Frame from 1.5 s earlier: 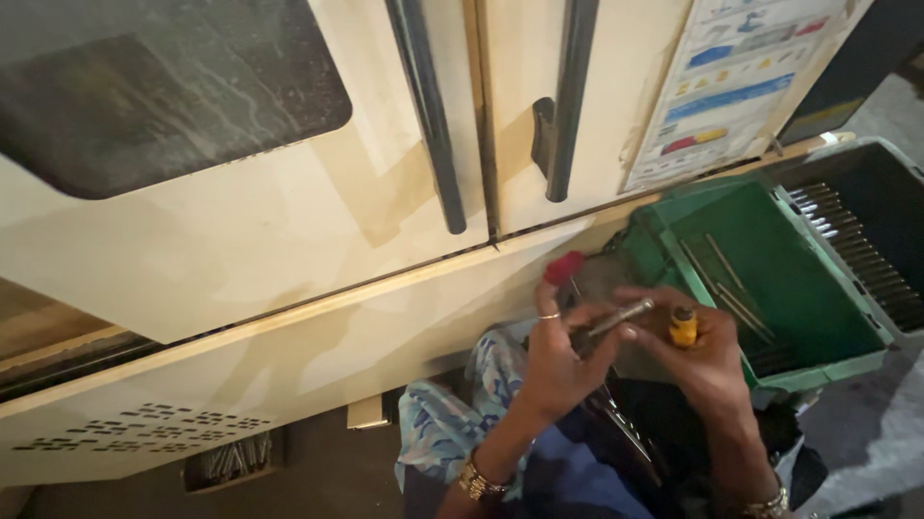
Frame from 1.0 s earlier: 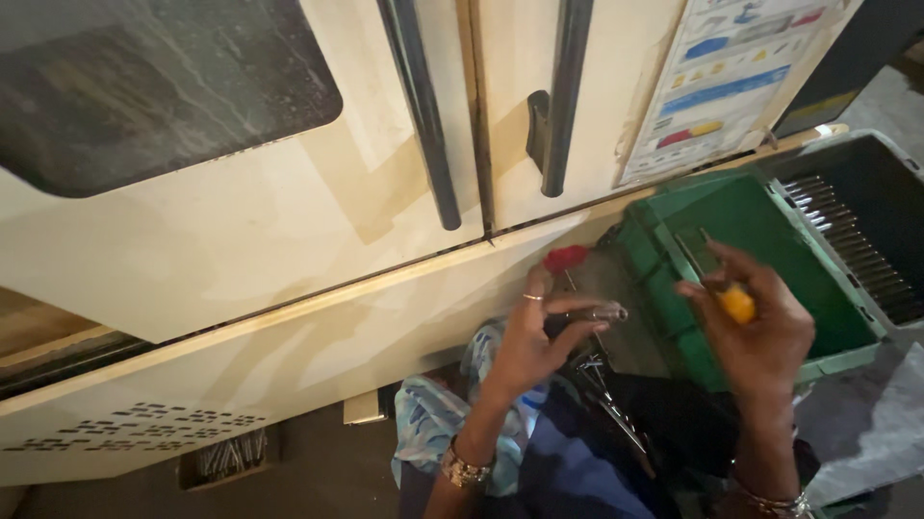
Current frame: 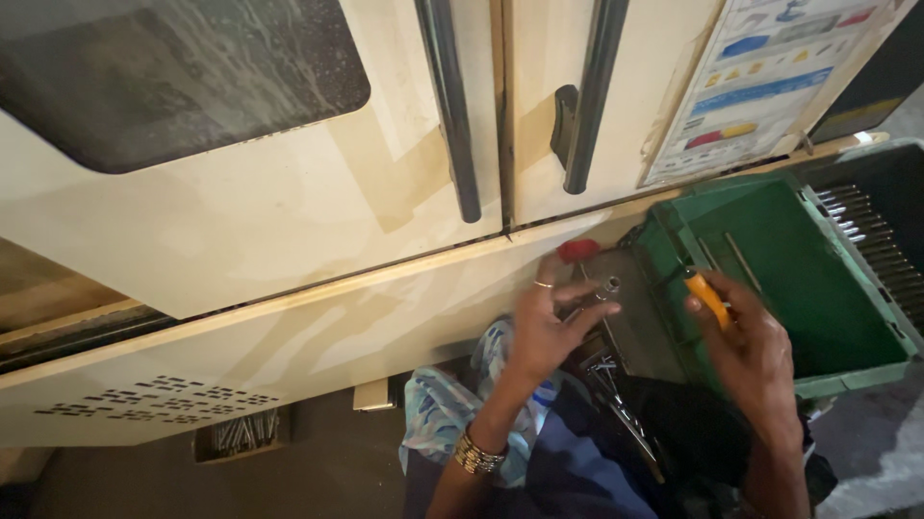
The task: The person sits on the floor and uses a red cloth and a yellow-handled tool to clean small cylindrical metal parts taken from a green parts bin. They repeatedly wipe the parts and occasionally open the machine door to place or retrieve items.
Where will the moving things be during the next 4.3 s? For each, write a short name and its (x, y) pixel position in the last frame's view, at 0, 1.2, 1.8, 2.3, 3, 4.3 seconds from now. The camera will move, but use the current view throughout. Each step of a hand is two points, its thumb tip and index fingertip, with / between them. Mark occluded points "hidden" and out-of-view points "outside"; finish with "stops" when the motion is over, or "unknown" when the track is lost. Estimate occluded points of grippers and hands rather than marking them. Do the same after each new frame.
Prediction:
small steel tube: (603, 290) (732, 371) (788, 414) (812, 480) (772, 351) (675, 290)
yellow-handled deburring tool: (707, 298) (827, 333) outside (891, 427) (831, 422) (831, 422)
black wiping cloth: (700, 430) (700, 430) (700, 430) (700, 430) (719, 444) (671, 372)
left hand: (614, 310)/(570, 253) (725, 378)/(741, 328) (782, 418)/(800, 370) outside (757, 348)/(757, 304) (680, 317)/(646, 261)
right hand: (695, 302)/(707, 272) (797, 338)/(825, 307) (920, 438)/outside (827, 428)/(847, 428) (674, 443)/(702, 412) (684, 373)/(710, 343)

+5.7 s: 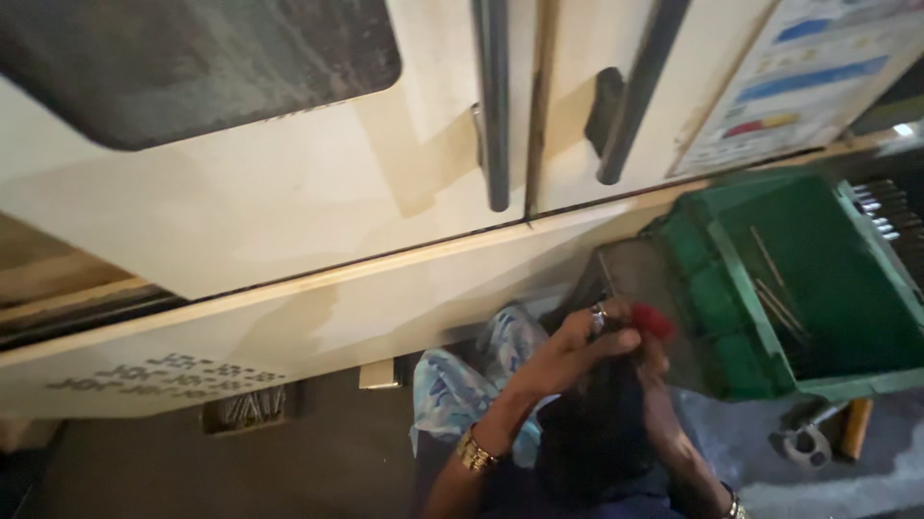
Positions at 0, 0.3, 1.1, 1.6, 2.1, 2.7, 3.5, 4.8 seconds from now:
small steel tube: (599, 316) (630, 304) (638, 294) (644, 293) (738, 360) (824, 395) (864, 396) (832, 352)
yellow-handled deburring tool: (856, 427) (856, 427) (856, 427) (856, 427) (856, 427) (856, 427) (856, 427) outside
black wiping cloth: (599, 418) (616, 411) (613, 404) (682, 397) (689, 437) stops
left hand: (637, 338)/(657, 324) (645, 320)/(675, 322) (660, 308)/(686, 310) (626, 255)/(647, 265) (778, 368)/(785, 339) (857, 407)/(862, 373) (877, 405)/(882, 382) (821, 360)/(834, 335)
right hand: (636, 365)/(632, 340) (642, 358)/(637, 327) (637, 374)/(645, 343) (687, 386)/(718, 361) (738, 376)/(752, 359) (804, 402)/(815, 386) (920, 427)/outside outside

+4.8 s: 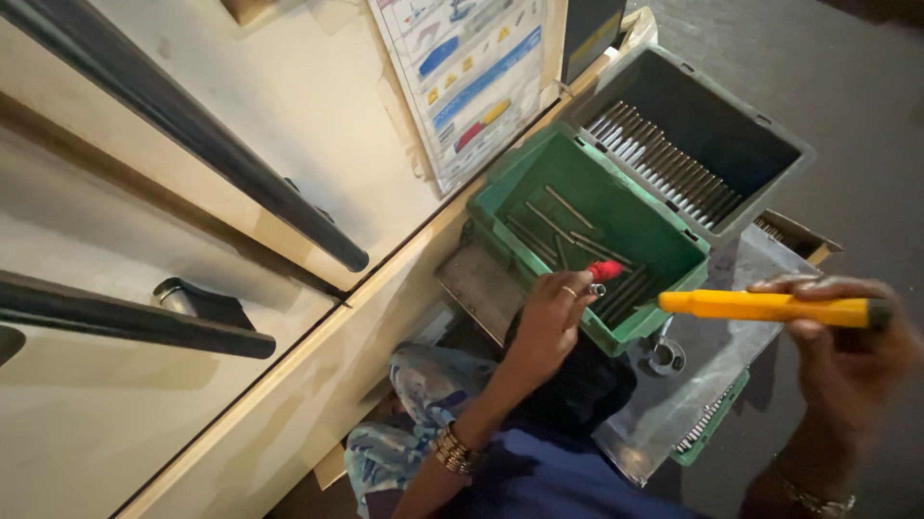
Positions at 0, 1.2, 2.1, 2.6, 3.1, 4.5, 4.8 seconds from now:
small steel tube: (595, 290) (575, 292) (563, 291) (565, 289) (563, 282) (532, 295) (527, 295)
yellow-handled deburring tool: (765, 307) (685, 330) (680, 339) (644, 339) (634, 354) (696, 335) (642, 341)
left hand: (592, 299)/(589, 275) (580, 297)/(571, 277) (579, 297)/(579, 273) (578, 296)/(575, 271) (565, 289)/(570, 269) (536, 304)/(538, 284) (526, 298)/(514, 266)
right hand: (793, 319)/(804, 302) (684, 347)/(712, 312) (683, 362)/(713, 338) (645, 363)/(665, 337) (633, 381)/(654, 358) (718, 345)/(744, 344) (683, 382)/(706, 360)

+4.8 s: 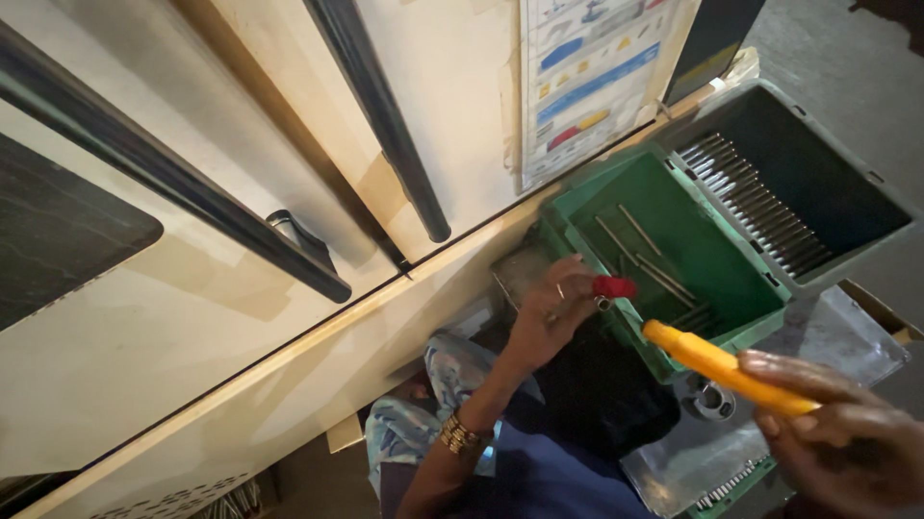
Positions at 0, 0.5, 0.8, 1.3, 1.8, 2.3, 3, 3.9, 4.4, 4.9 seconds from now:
small steel tube: (601, 303) (598, 297) (580, 290) (566, 276) (573, 282) (552, 268) (604, 274) (617, 287) (637, 470) (634, 276)
yellow-handled deburring tool: (729, 369) (672, 362) (688, 341) (703, 325) (651, 325) (728, 319) (746, 321) (720, 334) (831, 366) (897, 321)
left hand: (598, 306)/(594, 272) (596, 297)/(603, 286) (575, 286)/(587, 275) (572, 280)/(573, 261) (572, 279)/(576, 265) (563, 271)/(565, 252) (607, 280)/(621, 250) (625, 303)/(635, 269) (628, 457)/(655, 419) (658, 295)/(673, 265)
right hand: (760, 422)/(795, 403) (688, 410)/(718, 419) (727, 369)/(768, 385) (738, 341)/(777, 370) (671, 351)/(698, 369) (770, 324)/(799, 343) (777, 339)/(816, 352) (757, 360)/(798, 351) (763, 335)/(787, 329) (900, 362)/(906, 357)

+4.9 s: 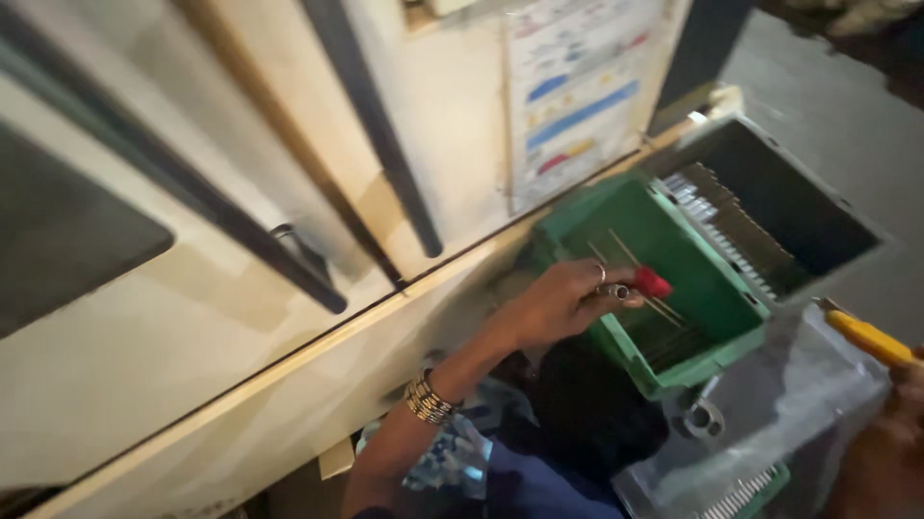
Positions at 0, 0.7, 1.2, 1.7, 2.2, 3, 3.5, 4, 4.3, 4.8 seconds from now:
small steel tube: (615, 291) (687, 330) (682, 349) (691, 346) (681, 341) (224, 518) (213, 475) (219, 454) (230, 454) (226, 436)
yellow-handled deburring tool: (871, 339) (764, 382) (784, 378) (776, 361) (718, 364) (404, 361) (388, 354) (310, 390) (344, 371) (330, 408)
left hand: (638, 310)/(651, 282) (711, 342)/(720, 337) (712, 375)/(690, 364) (708, 354)/(708, 358) (686, 347)/(689, 267) (229, 484)/(204, 449) (236, 458)/(236, 428) (232, 463)/(246, 422) (240, 460)/(249, 418) (242, 441)/(254, 392)
right hand: (876, 379)/(881, 374) (746, 406)/(772, 379) (789, 391)/(794, 391) (778, 378)/(777, 351) (670, 339)/(688, 322) (400, 353)/(380, 342) (384, 367)/(363, 347) (309, 422)/(259, 425) (339, 402)/(291, 414) (351, 425)/(309, 401)

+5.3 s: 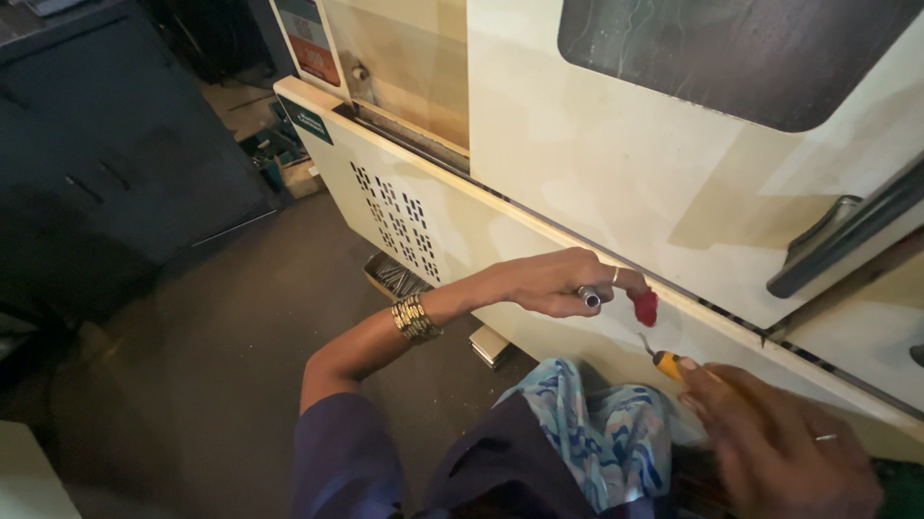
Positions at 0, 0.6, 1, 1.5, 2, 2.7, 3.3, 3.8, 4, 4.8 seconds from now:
small steel tube: (589, 297) (586, 300) (584, 300) (585, 301) (589, 308) (603, 307) (589, 280) (576, 284) (569, 274) (563, 292)
yellow-handled deburring tool: (679, 371) (671, 348) (687, 340) (760, 332) (724, 322) (694, 345) (651, 407) (697, 361) (679, 373) (605, 346)
left hand: (592, 310)/(650, 291) (581, 318)/(639, 311) (579, 320)/(625, 311) (578, 325)/(626, 324) (582, 329)/(631, 315) (601, 319)/(631, 311) (594, 287)/(620, 274) (580, 283)/(616, 279) (576, 275)/(614, 270) (559, 285)/(607, 273)
right hand: (708, 420)/(697, 371) (695, 388)/(700, 343) (725, 390)/(705, 331) (723, 378)/(679, 333) (694, 351)/(665, 317) (660, 363)/(651, 317) (705, 405)/(661, 364) (688, 384)/(682, 329) (682, 400)/(673, 336) (620, 397)/(612, 331)

